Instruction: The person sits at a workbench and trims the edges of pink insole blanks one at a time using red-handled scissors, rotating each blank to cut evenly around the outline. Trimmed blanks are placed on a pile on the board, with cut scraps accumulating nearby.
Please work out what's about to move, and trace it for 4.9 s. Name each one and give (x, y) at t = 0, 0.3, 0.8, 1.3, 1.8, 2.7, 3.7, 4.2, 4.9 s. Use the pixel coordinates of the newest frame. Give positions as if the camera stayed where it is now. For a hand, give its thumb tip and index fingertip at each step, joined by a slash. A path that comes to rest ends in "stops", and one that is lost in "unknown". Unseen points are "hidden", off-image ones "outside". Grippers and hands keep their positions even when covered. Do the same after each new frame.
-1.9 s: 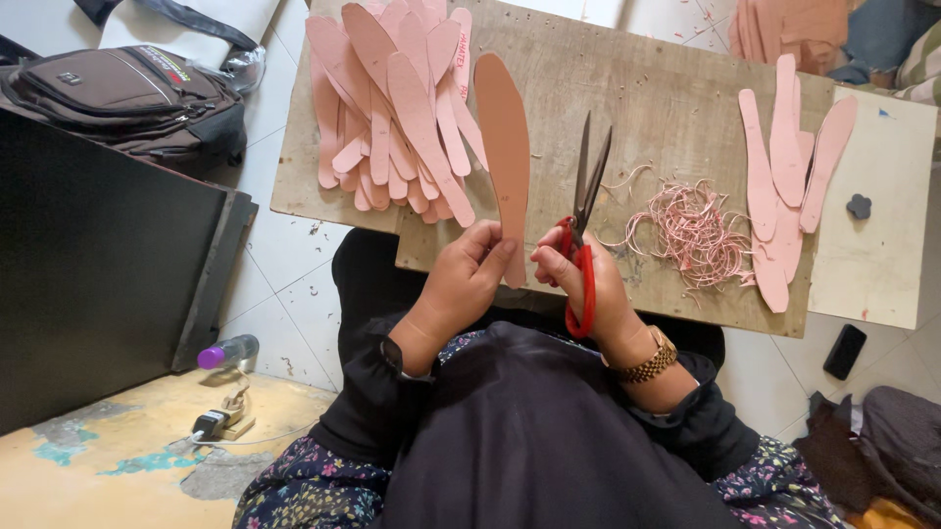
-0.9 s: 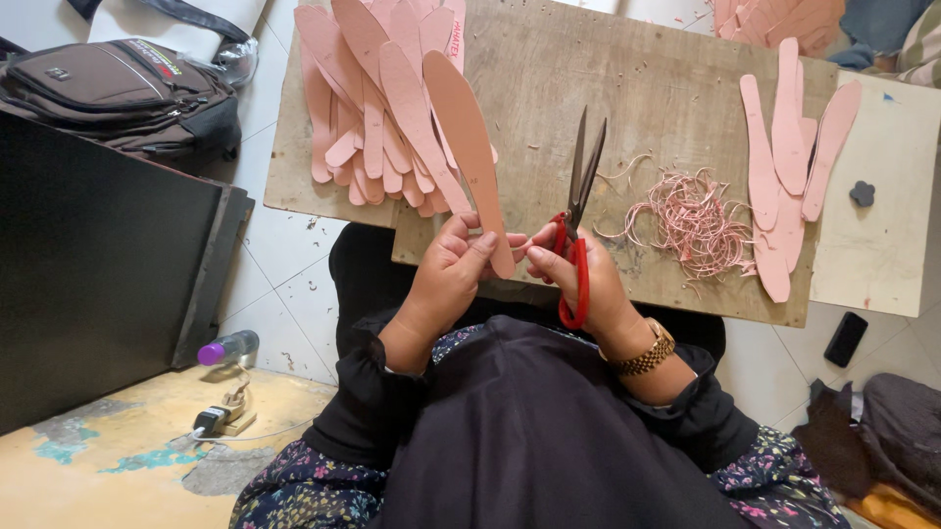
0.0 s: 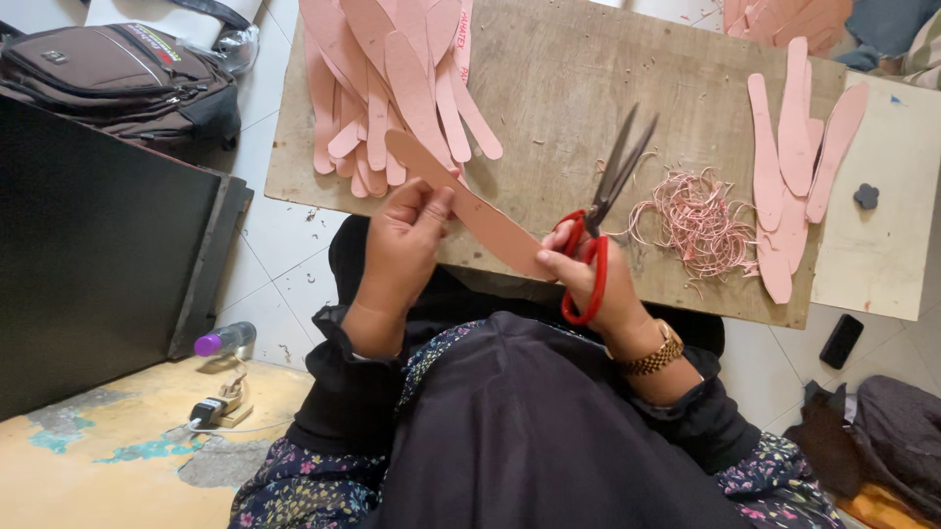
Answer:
red-handled scissors: (593, 223) (574, 234) (528, 280) (523, 281) (523, 278) (530, 269) (525, 278) stops
pink insole blank: (473, 210) (478, 231) (487, 239) (473, 231) (471, 231) (478, 235) stops
left hand: (448, 192)/(457, 175) (460, 200)/(473, 190) (484, 242)/(473, 204) (475, 230)/(452, 198) (473, 227)/(450, 199) (468, 220)/(475, 206) (475, 233)/(477, 222) (472, 230)/(472, 223) (462, 216)/(463, 238)
right hand: (543, 257)/(552, 246) (542, 272)/(540, 256) (510, 304)/(499, 289) (517, 306)/(501, 298) (515, 293)/(511, 308) (534, 296)/(528, 300) (524, 301)/(509, 293) (518, 298)/(516, 306) (514, 301)/(504, 300)

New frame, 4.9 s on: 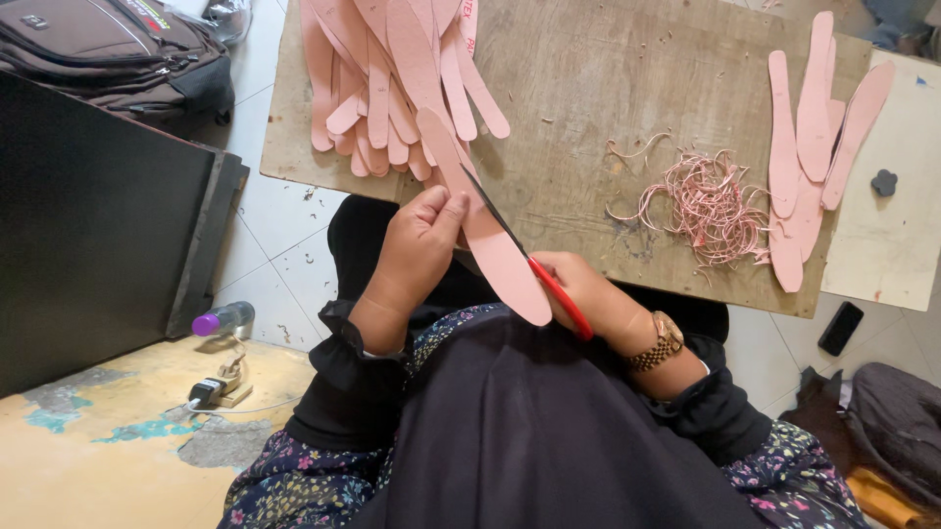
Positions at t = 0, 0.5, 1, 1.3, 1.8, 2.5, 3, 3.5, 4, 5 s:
red-handled scissors: (528, 259) (530, 252) (513, 199) (596, 204) (602, 220) (800, 158) (753, 140) (701, 128) (594, 185) (577, 196)
pink insole blank: (481, 223) (505, 237) (527, 242) (493, 213) (519, 252) (397, 78) (397, 87) stops
pink insole blank: (782, 135) (782, 135) (782, 135) (782, 135) (782, 135) (782, 119) (641, 149) (521, 165) (534, 157) (477, 152)
left hand: (466, 197)/(466, 220) (485, 217)/(497, 228) (508, 218)/(519, 234) (472, 201)/(487, 212) (507, 267)/(518, 210) (423, 130)/(390, 92) (564, 197)/(562, 122) (504, 179)/(542, 167) (514, 189)/(520, 169) (451, 137)/(442, 118)
right hand: (519, 286)/(509, 284) (523, 286)/(518, 291) (528, 268)/(519, 274) (555, 240)/(556, 257) (568, 253)/(583, 242) (778, 179)/(800, 181) (705, 172)/(728, 157) (634, 157)/(647, 163) (547, 219)/(568, 215) (543, 235)/(556, 230)

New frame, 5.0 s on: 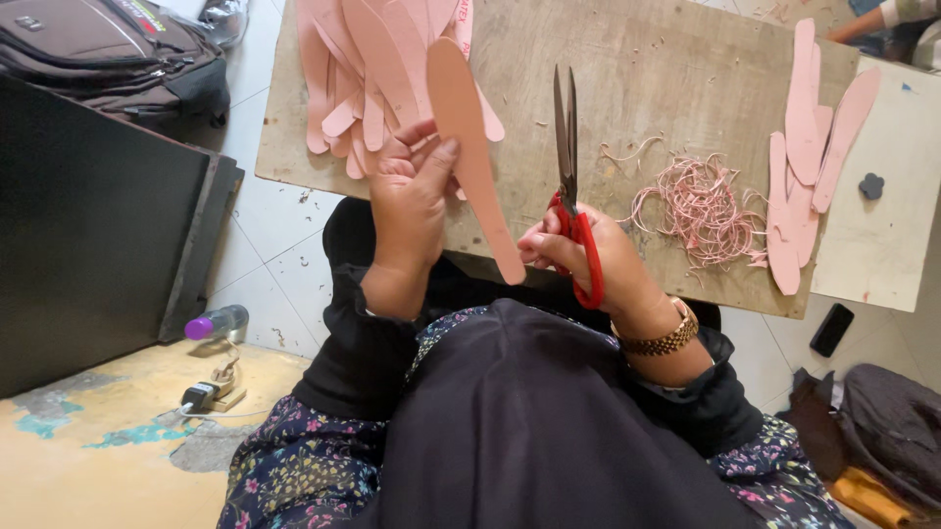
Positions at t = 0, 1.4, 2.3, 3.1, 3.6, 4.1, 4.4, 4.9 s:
red-handled scissors: (569, 198) (911, 215) (718, 112) (555, 198) (558, 202) (539, 232) (541, 227) (541, 237)
pink insole blank: (470, 154) (408, 81) stops
pink insole blank: (781, 215) (798, 193) (538, 164) (472, 126) (455, 127) (498, 196) (501, 213) (515, 221)
left hand: (445, 140)/(436, 121) (518, 188)/(494, 133) (511, 193)/(540, 190) (484, 179)/(500, 157) (486, 184)/(491, 175) (485, 191)/(495, 185) (488, 206)/(491, 183) (498, 210)/(501, 198)
right hand: (536, 237)/(549, 232) (833, 233)/(863, 231) (684, 138)/(662, 149) (521, 241)/(538, 231) (525, 256)/(543, 234) (540, 260)/(521, 236) (540, 264)/(518, 251) (529, 267)/(520, 264)

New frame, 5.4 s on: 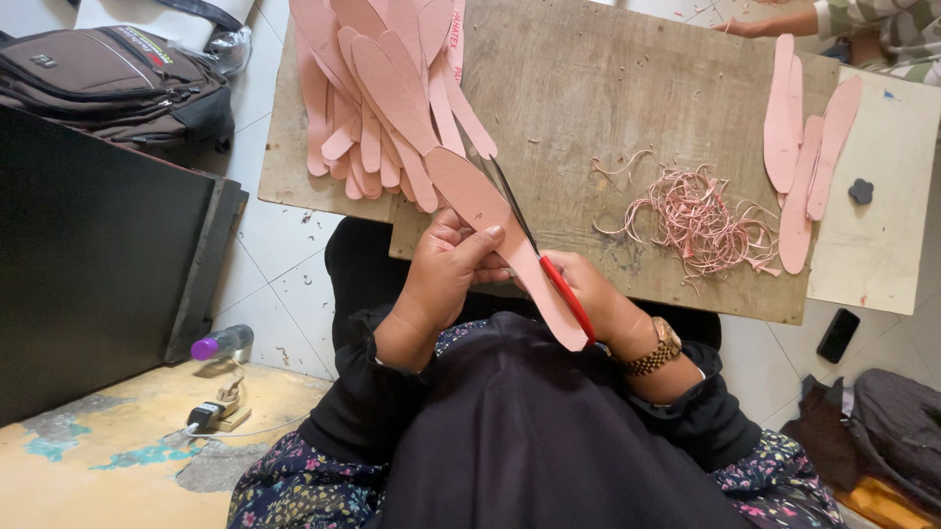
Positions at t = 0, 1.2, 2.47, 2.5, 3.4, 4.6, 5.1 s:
red-handled scissors: (537, 254) (558, 235) (529, 250) (529, 250) (530, 251) (534, 246) (538, 245)
pink insole blank: (506, 242) (508, 260) (503, 288) (503, 288) (500, 289) (473, 300) (464, 299)
left hand: (492, 229)/(493, 222) (487, 219)/(494, 214) (491, 203)/(507, 197) (492, 203)/(507, 197) (490, 204)/(507, 197) (489, 215)/(505, 219) (497, 220)/(506, 228)
right hand: (526, 283)/(518, 282) (530, 280)/(528, 275) (526, 280)/(526, 294) (526, 280)/(526, 293) (522, 278)/(523, 291) (524, 277)/(534, 286) (525, 274)/(539, 285)

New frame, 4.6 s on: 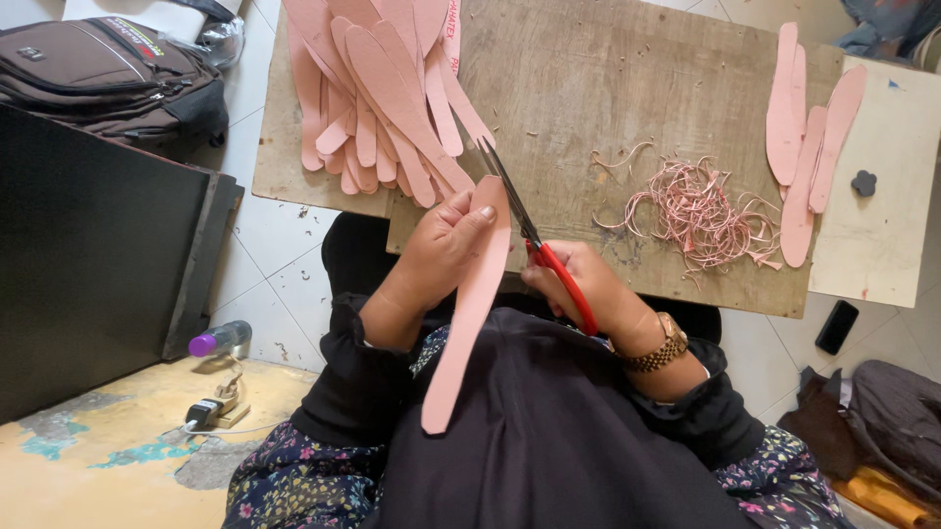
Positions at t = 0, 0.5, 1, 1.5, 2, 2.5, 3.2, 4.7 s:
red-handled scissors: (534, 241) (537, 240) (571, 217) (643, 175) (696, 164) (692, 175) (771, 138) (669, 183)
pink insole blank: (472, 297) (462, 296) (466, 302) (510, 258) (542, 212) (477, 70) (402, 46) (402, 46)
pink insole blank: (782, 104) (782, 104) (782, 104) (782, 104) (782, 104) (782, 104) (782, 104) (489, 142)
left hand: (488, 209)/(504, 213) (495, 214)/(505, 223) (517, 240)/(522, 245) (479, 268)/(490, 260) (426, 232)/(431, 228) (440, 172)/(444, 173) (421, 189)/(384, 163) (492, 181)/(503, 156)
right hand: (524, 272)/(534, 281) (525, 269)/(539, 281) (554, 240)/(550, 260) (594, 209)/(585, 207) (642, 189)/(635, 182) (646, 191)/(638, 190) (759, 150)/(787, 148) (629, 205)/(622, 212)

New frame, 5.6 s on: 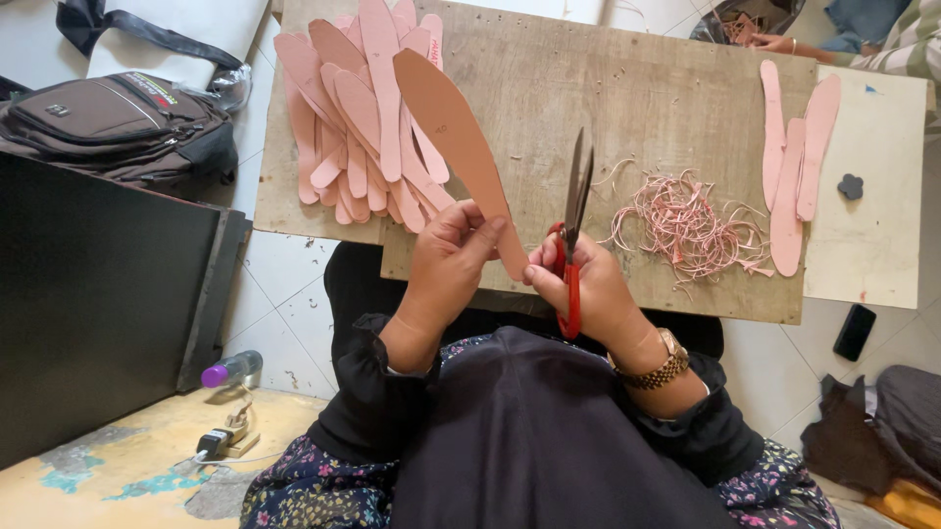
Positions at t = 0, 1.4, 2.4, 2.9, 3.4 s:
red-handled scissors: (570, 241) (830, 216) (626, 232) (585, 256) (567, 246)
pink insole blank: (463, 159) (394, 111) stops
pink insole blank: (788, 198) (781, 185) (533, 194) (474, 201) (475, 168)
left hand: (497, 221)/(504, 211) (476, 225)/(466, 201) (510, 226)/(521, 200) (447, 193)/(510, 177) (484, 212)/(517, 199)
right hand: (530, 272)/(548, 263) (787, 227)/(807, 223) (584, 249)/(607, 251) (552, 276)/(562, 268) (530, 274)/(552, 272)

